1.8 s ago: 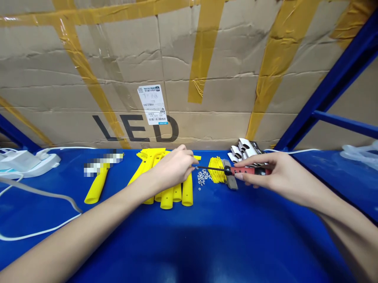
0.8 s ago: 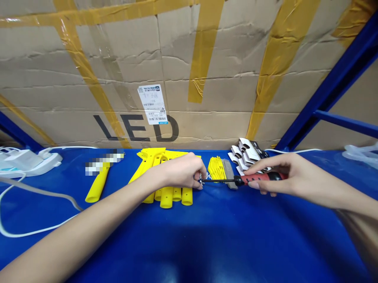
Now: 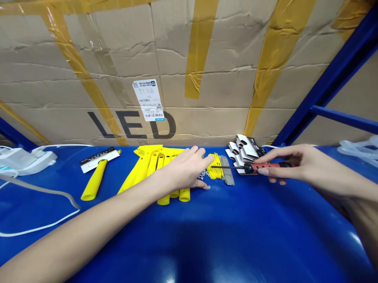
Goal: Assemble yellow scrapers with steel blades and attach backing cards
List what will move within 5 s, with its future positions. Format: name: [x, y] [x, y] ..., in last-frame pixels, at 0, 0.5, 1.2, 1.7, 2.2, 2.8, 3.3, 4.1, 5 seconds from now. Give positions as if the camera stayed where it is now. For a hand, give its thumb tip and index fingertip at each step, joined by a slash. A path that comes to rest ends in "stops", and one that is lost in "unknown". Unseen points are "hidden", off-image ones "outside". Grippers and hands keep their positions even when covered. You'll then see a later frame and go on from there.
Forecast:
red and black screwdriver: [256, 168] [253, 166] [194, 164] [145, 153] [211, 144] [252, 149] [274, 146] [355, 128] [271, 146]
yellow scraper handle: [96, 178] [96, 178] [96, 178] [81, 158] [158, 154] [207, 154] [217, 154] [292, 102] [226, 145]
black and white backing card: [99, 160] [99, 160] [99, 160] [91, 145] [191, 154] [220, 158] [194, 161] [268, 131] [249, 145]
yellow clamp plate: hidden hidden hidden hidden hidden hidden [249, 149] [328, 117] [250, 145]
steel scraper blade: hidden hidden hidden hidden hidden hidden [256, 142] [344, 112] [255, 139]
left hand: [207, 189]/[206, 168] [213, 186]/[208, 165] [145, 151]/[145, 157] [93, 162]/[95, 155] [151, 159]/[166, 145] [207, 183]/[212, 150] [185, 190]/[190, 150] [278, 151]/[259, 129] [222, 152]/[222, 142]
right hand: [256, 168]/[252, 167] [252, 168]/[248, 166] [185, 156]/[187, 149] [129, 151]/[147, 160] [192, 163]/[210, 159] [228, 167]/[232, 146] [246, 161]/[267, 165] [310, 128]/[327, 131] [247, 154]/[255, 154]

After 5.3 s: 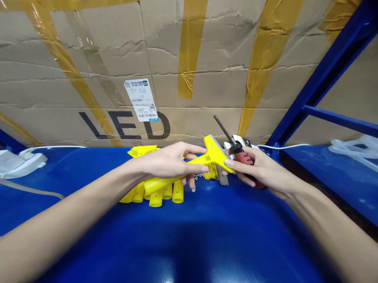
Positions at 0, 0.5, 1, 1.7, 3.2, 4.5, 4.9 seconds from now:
red and black screwdriver: [241, 155] [249, 158] [242, 162] [239, 162] [247, 159] [242, 157] [242, 157]
yellow scraper handle: [180, 171] [158, 181] [159, 184] [158, 183] [170, 188] [168, 187] [167, 186]
yellow clamp plate: [217, 155] [185, 151] [187, 153] [185, 152] [193, 154] [190, 152] [189, 152]
left hand: [211, 169]/[215, 156] [180, 171]/[176, 147] [182, 171]/[183, 151] [182, 171]/[182, 150] [195, 170]/[188, 150] [192, 169]/[186, 145] [192, 170]/[184, 144]
right hand: [223, 167]/[229, 160] [259, 151]/[262, 147] [252, 154]/[256, 153] [248, 153]/[251, 154] [263, 153]/[263, 140] [261, 150]/[259, 144] [259, 151]/[257, 142]

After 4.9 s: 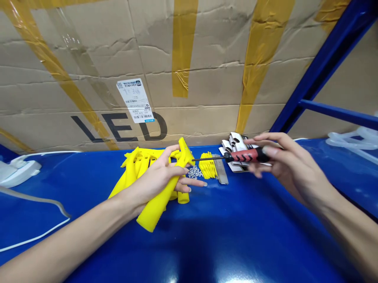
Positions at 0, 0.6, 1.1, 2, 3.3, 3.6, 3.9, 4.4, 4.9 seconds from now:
red and black screwdriver: [241, 156] [248, 156] [249, 151] [246, 151] [243, 155] [251, 149] [245, 149] [249, 151] [248, 151]
yellow scraper handle: [165, 189] [167, 194] [169, 195] [169, 195] [169, 198] [171, 203] [169, 200] [171, 202] [169, 199]
yellow clamp plate: [187, 153] [191, 155] [194, 158] [193, 157] [189, 154] [192, 156] [190, 156] [193, 158] [191, 155]
left hand: [190, 171]/[182, 144] [195, 173]/[181, 147] [197, 177]/[186, 148] [195, 176]/[184, 149] [197, 172]/[188, 149] [199, 176]/[192, 153] [198, 175]/[190, 152] [201, 178]/[193, 156] [200, 175]/[191, 152]
right hand: [258, 149]/[255, 139] [260, 150]/[266, 135] [264, 147]/[272, 141] [261, 145]/[265, 142] [258, 154]/[263, 143] [271, 150]/[271, 133] [268, 148]/[267, 133] [269, 152]/[272, 133] [270, 150]/[270, 130]

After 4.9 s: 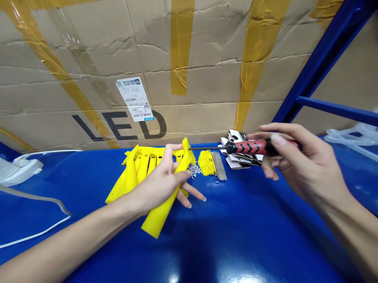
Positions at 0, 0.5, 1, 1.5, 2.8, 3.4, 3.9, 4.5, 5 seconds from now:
red and black screwdriver: [245, 147] [243, 148] [244, 149] [245, 146] [243, 149] [247, 148] [251, 146] [247, 149] [223, 153]
yellow scraper handle: [168, 194] [168, 194] [170, 194] [169, 195] [168, 193] [169, 194] [169, 191] [167, 165] [170, 164]
yellow clamp plate: [190, 152] [189, 153] [190, 154] [191, 154] [191, 156] [193, 158] [193, 154] [193, 150] [199, 156]
steel scraper blade: hidden hidden hidden hidden hidden hidden hidden [196, 147] [205, 154]
left hand: [198, 171]/[189, 149] [198, 170]/[189, 152] [198, 171]/[190, 153] [197, 172]/[190, 153] [194, 174]/[181, 146] [197, 175]/[188, 153] [197, 166]/[191, 150] [177, 168]/[194, 158] [166, 169]/[194, 168]
right hand: [265, 145]/[265, 126] [266, 145]/[264, 127] [264, 147]/[272, 114] [265, 145]/[268, 124] [268, 144]/[265, 132] [260, 152]/[276, 128] [265, 143]/[278, 129] [258, 141]/[262, 143] [202, 151]/[212, 160]

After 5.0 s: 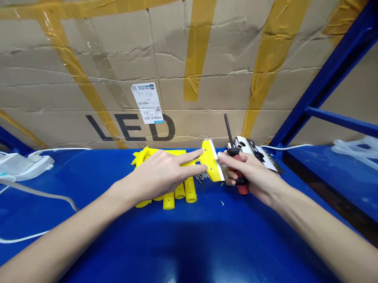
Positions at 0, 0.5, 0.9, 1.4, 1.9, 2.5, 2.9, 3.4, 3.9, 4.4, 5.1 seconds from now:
red and black screwdriver: [236, 160] [207, 153] [224, 154] [230, 160] [223, 165] [223, 164] [229, 163] [249, 157] [237, 163] stops
yellow scraper handle: [180, 167] [159, 162] [151, 145] [147, 176] [142, 177] [150, 176] [166, 168] stops
yellow clamp plate: [211, 161] [190, 156] [208, 157] [216, 162] [209, 168] [209, 168] [210, 168] [220, 164] [222, 166] [222, 165] hidden
steel scraper blade: [217, 160] [195, 151] [214, 154] [221, 163] [215, 169] [215, 169] [218, 167] [236, 165] [229, 171] stops
left hand: [178, 173]/[205, 172] [171, 165]/[186, 160] [159, 148]/[163, 143] [173, 155]/[170, 147] [148, 164]/[147, 153] [158, 151]/[156, 153] [208, 162]/[207, 158] [223, 157]/[222, 157] [222, 166]/[222, 162] [225, 175]/[224, 172] [227, 196]/[220, 188]
right hand: [215, 157]/[223, 166] [186, 155]/[198, 158] [199, 157]/[215, 160] [208, 161]/[224, 169] [201, 166]/[221, 174] [201, 169]/[219, 174] [205, 169]/[226, 173] [231, 167]/[240, 162] [228, 172]/[236, 173] [229, 173]/[243, 174] [232, 170]/[248, 172]

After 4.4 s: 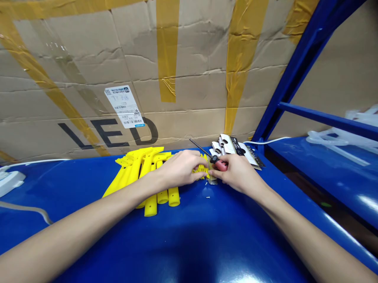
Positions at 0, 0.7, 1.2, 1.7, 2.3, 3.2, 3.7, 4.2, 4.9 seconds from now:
red and black screwdriver: [218, 163] [218, 161] [220, 161] [221, 159] [219, 161] [219, 161] [216, 161] [202, 175] [209, 200]
left hand: [206, 175]/[206, 172] [209, 196]/[203, 188] [193, 178]/[188, 188] [200, 193]/[198, 202] [181, 193]/[183, 197] [176, 188]/[178, 199] [174, 176]/[172, 178] [174, 212]/[179, 187] [163, 215]/[171, 180]
right hand: [211, 172]/[224, 172] [214, 169]/[227, 169] [212, 167]/[228, 169] [211, 166]/[228, 168] [210, 168]/[227, 169] [210, 168]/[227, 169] [206, 169]/[208, 159] [191, 177]/[195, 153] [219, 202]/[195, 200]

